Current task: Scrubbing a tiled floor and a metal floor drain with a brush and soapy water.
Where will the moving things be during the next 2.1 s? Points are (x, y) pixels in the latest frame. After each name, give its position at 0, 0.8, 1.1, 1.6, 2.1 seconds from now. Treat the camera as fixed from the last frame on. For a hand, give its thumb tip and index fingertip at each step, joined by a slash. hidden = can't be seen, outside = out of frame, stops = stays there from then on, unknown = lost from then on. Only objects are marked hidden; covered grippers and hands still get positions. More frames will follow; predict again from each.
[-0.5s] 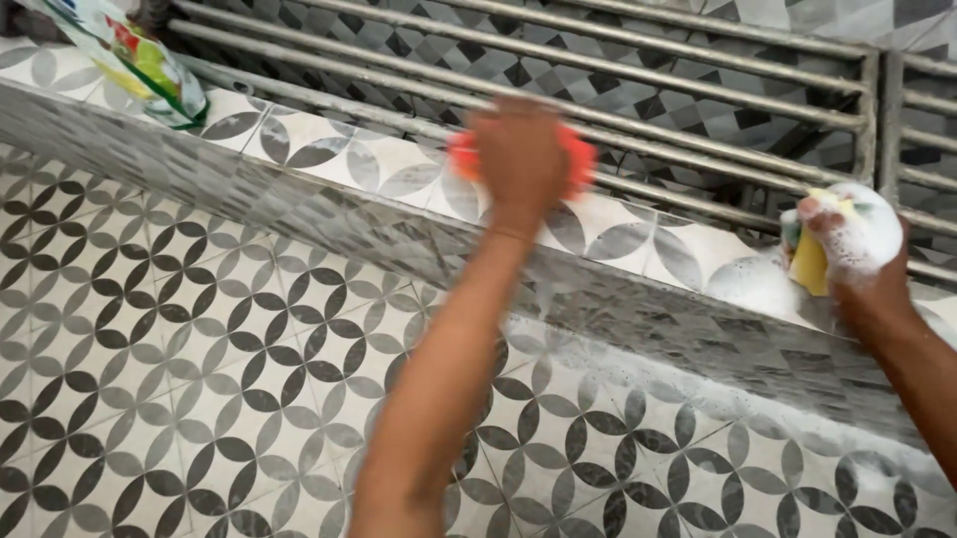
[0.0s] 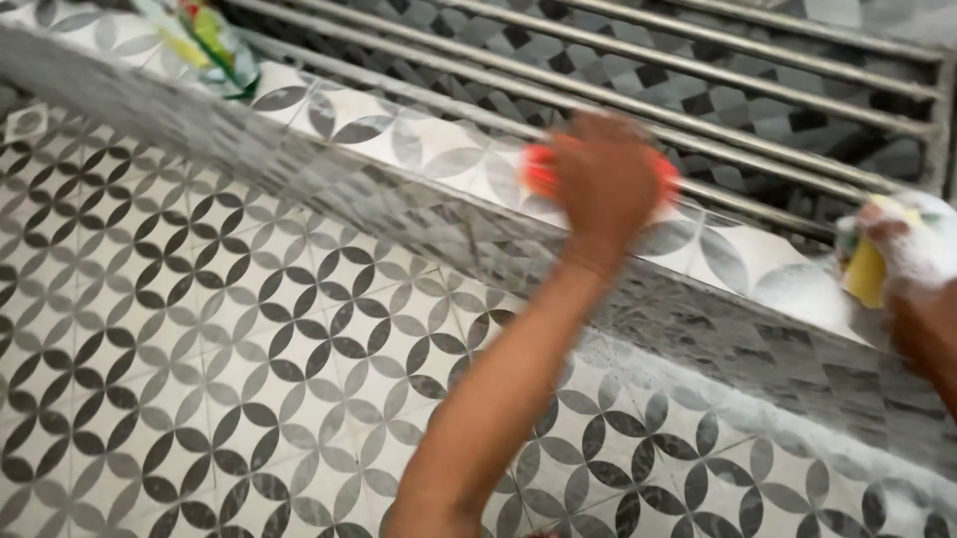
orange scrub brush: (598, 173) (426, 159) (576, 219) (533, 208) (388, 196)
left hand: (633, 156)/(618, 150) (449, 127)/(440, 122) (611, 205)/(610, 191) (557, 209)/(549, 195) (371, 171)/(366, 172)
right hand: (872, 226)/(857, 251) (859, 228)/(862, 245) (859, 225)/(854, 248) (872, 222)/(857, 246) (838, 226)/(843, 243)

